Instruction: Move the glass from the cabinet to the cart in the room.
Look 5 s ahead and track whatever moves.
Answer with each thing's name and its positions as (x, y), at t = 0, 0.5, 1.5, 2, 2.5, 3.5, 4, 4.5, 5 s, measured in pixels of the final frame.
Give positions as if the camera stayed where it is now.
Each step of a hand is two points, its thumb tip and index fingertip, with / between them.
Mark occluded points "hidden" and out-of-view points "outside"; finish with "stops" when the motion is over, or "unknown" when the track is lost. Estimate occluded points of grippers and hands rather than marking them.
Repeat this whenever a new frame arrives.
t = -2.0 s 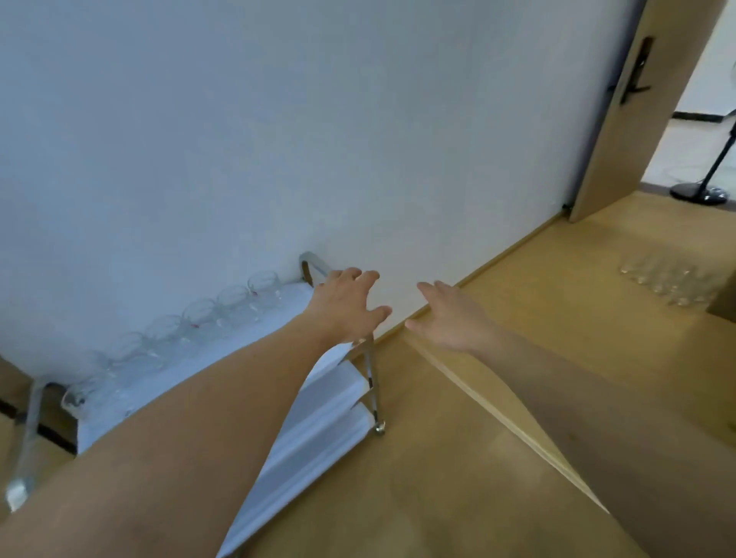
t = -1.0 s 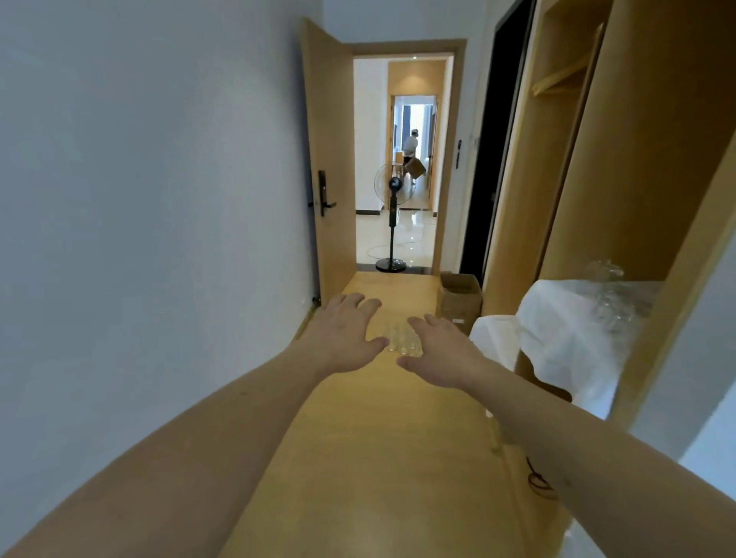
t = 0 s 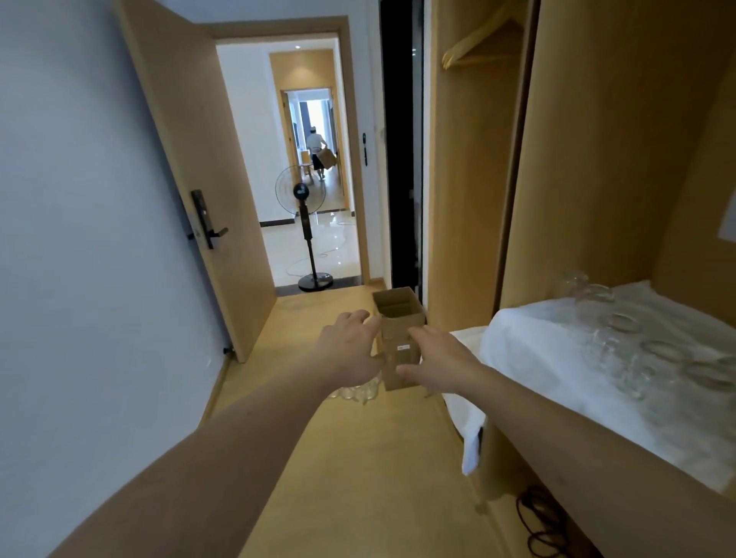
tall clear glass tumbler: (570, 291) (570, 291) (570, 291) (570, 291) (580, 300) (595, 260) (656, 176) (647, 200) (706, 273)
tall clear glass tumbler: (592, 309) (592, 309) (592, 309) (592, 309) (597, 312) (618, 271) (710, 187) (681, 213) outside
left hand: (389, 353)/(381, 317) (433, 300)/(435, 277) (525, 289)/(542, 270) (561, 284)/(579, 264) (556, 298)/(586, 285) (569, 259)/(590, 249) (629, 180)/(626, 167) (617, 206)/(639, 182) (655, 266)/outside
right hand: (396, 366)/(402, 331) (436, 311)/(457, 287) (537, 294)/(568, 283) (565, 290)/(592, 284) (574, 310)/(591, 298) (585, 275)/(613, 261) (654, 184)/outside (619, 203)/(691, 205) (665, 314)/outside

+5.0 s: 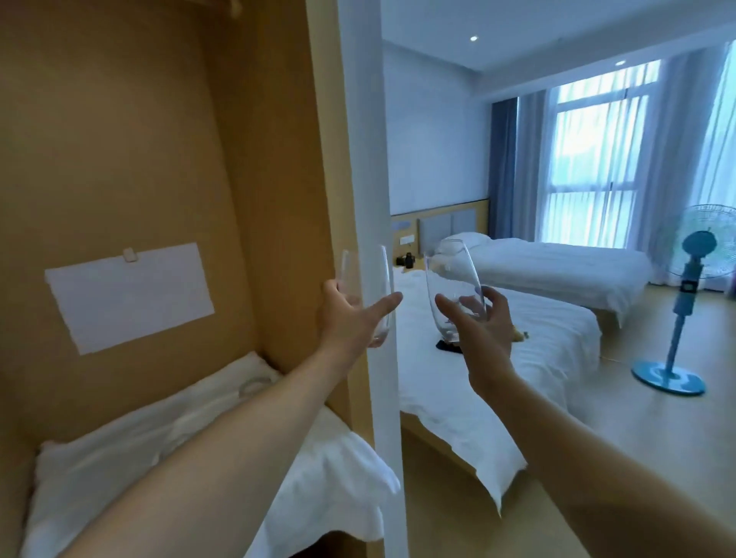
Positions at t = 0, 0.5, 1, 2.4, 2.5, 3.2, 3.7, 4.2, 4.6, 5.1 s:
tall clear glass tumbler: (367, 295) (581, 306) (729, 334) outside outside outside outside outside outside outside
tall clear glass tumbler: (455, 290) (674, 324) outside outside outside outside outside outside outside outside
left hand: (402, 289)/(345, 276) (625, 309)/(556, 293) outside/(701, 320) outside/(731, 304) outside/(735, 311) outside outside outside outside outside
right hand: (437, 297)/(473, 284) (647, 332)/(690, 316) outside outside outside outside outside outside outside outside

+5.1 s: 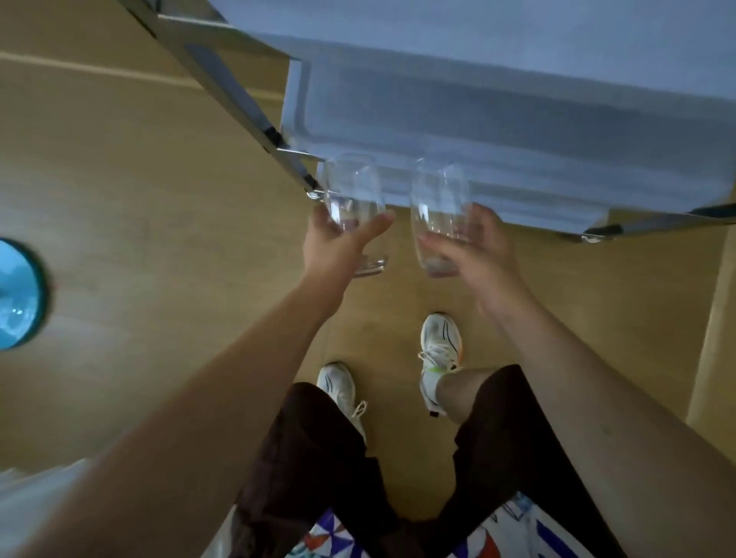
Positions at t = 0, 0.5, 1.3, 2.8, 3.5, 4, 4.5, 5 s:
tall clear glass tumbler: (354, 214) (391, 152) (541, 120) (604, 97) (602, 108) (597, 107) (568, 98) (428, 69)
tall clear glass tumbler: (440, 216) (467, 140) (620, 127) outside outside outside stops
left hand: (394, 216)/(352, 211) (426, 147)/(380, 118) (573, 115)/(535, 70) (597, 128)/(608, 49) (604, 132)/(612, 53) (605, 125)/(609, 23) (428, 82)/(426, 42) (385, 92)/(369, 74)
right hand: (416, 231)/(455, 202) (439, 161)/(482, 130) (575, 140)/(654, 117) outside (699, 2)/outside (616, 83)/(638, 43) (551, 85)/(621, 32) (415, 65)/(458, 1)

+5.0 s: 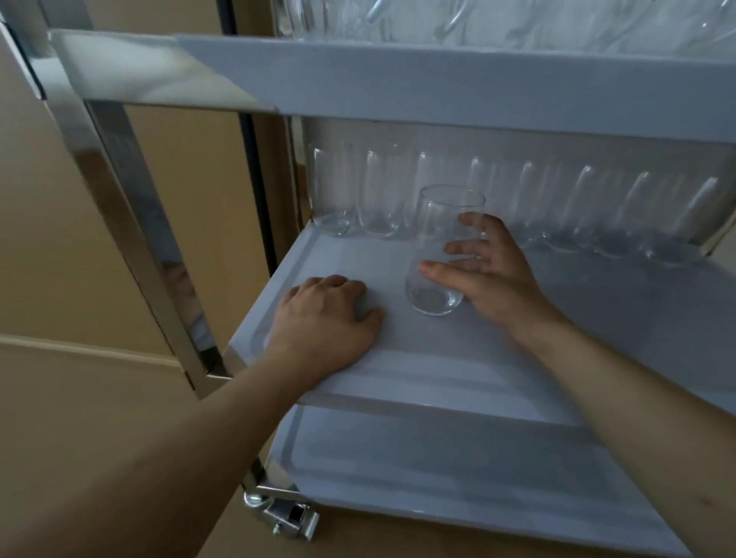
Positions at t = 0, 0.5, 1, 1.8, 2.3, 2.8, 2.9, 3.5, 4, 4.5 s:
tall clear glass tumbler: (443, 250) (325, 202) (314, 203) (327, 224) hidden hidden hidden hidden hidden hidden
left hand: (380, 307)/(358, 299) (375, 303)/(341, 303) (373, 301)/(341, 298) (389, 332)/(378, 312) unknown
right hand: (419, 268)/(454, 220) (310, 205)/(356, 176) (297, 213)/(344, 186) (432, 330)/(458, 287) unknown

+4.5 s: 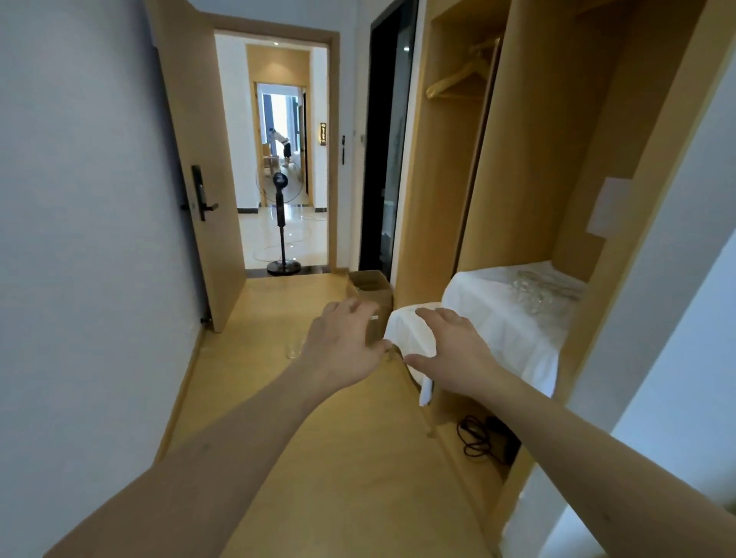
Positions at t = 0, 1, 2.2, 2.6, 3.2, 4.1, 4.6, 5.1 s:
clear glass mug with handle: (523, 292) (523, 292) (523, 292) (523, 292) (520, 289) (499, 247) (519, 253) (559, 359)
tall clear glass tumbler: hidden (565, 305) (565, 305) (565, 305) (564, 307) (524, 276) (533, 298) (524, 471)
left hand: (389, 336)/(376, 304) (488, 271)/(486, 255) (515, 269)/(524, 260) (531, 282)/(542, 273) (522, 289)/(535, 274) (488, 249)/(501, 241) (496, 243)/(542, 256) (529, 330)/(560, 391)
right hand: (404, 353)/(417, 307) (490, 291)/(507, 275) (529, 273)/(558, 269) (546, 295)/(573, 287) (543, 301)/(566, 291) (501, 264)/(528, 273) (510, 270)/(530, 298) (497, 376)/(519, 508)

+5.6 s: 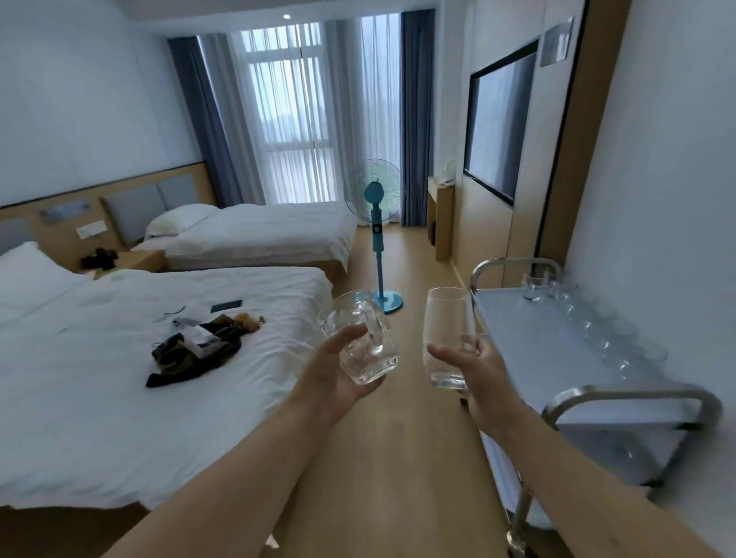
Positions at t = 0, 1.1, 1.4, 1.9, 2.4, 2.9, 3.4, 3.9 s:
clear glass mug with handle: (361, 337) (413, 278) (450, 257) (476, 255) (483, 249) (501, 273) (538, 286) (547, 288)
tall clear glass tumbler: (450, 337) (467, 286) (495, 263) (514, 253) (513, 254) (525, 269) (557, 275) (567, 269)
left hand: (378, 333)/(375, 325) (424, 273)/(426, 273) (462, 252)/(457, 252) (487, 245)/(483, 252) (491, 244)/(490, 244) (505, 276)/(519, 265) (526, 294)/(552, 280) (537, 296)/(558, 283)
right hand: (422, 347)/(450, 333) (453, 285)/(483, 292) (482, 262)/(506, 269) (502, 249)/(525, 263) (500, 251)/(526, 264) (512, 269)/(539, 285) (544, 284)/(570, 294) (552, 285)/(575, 289)

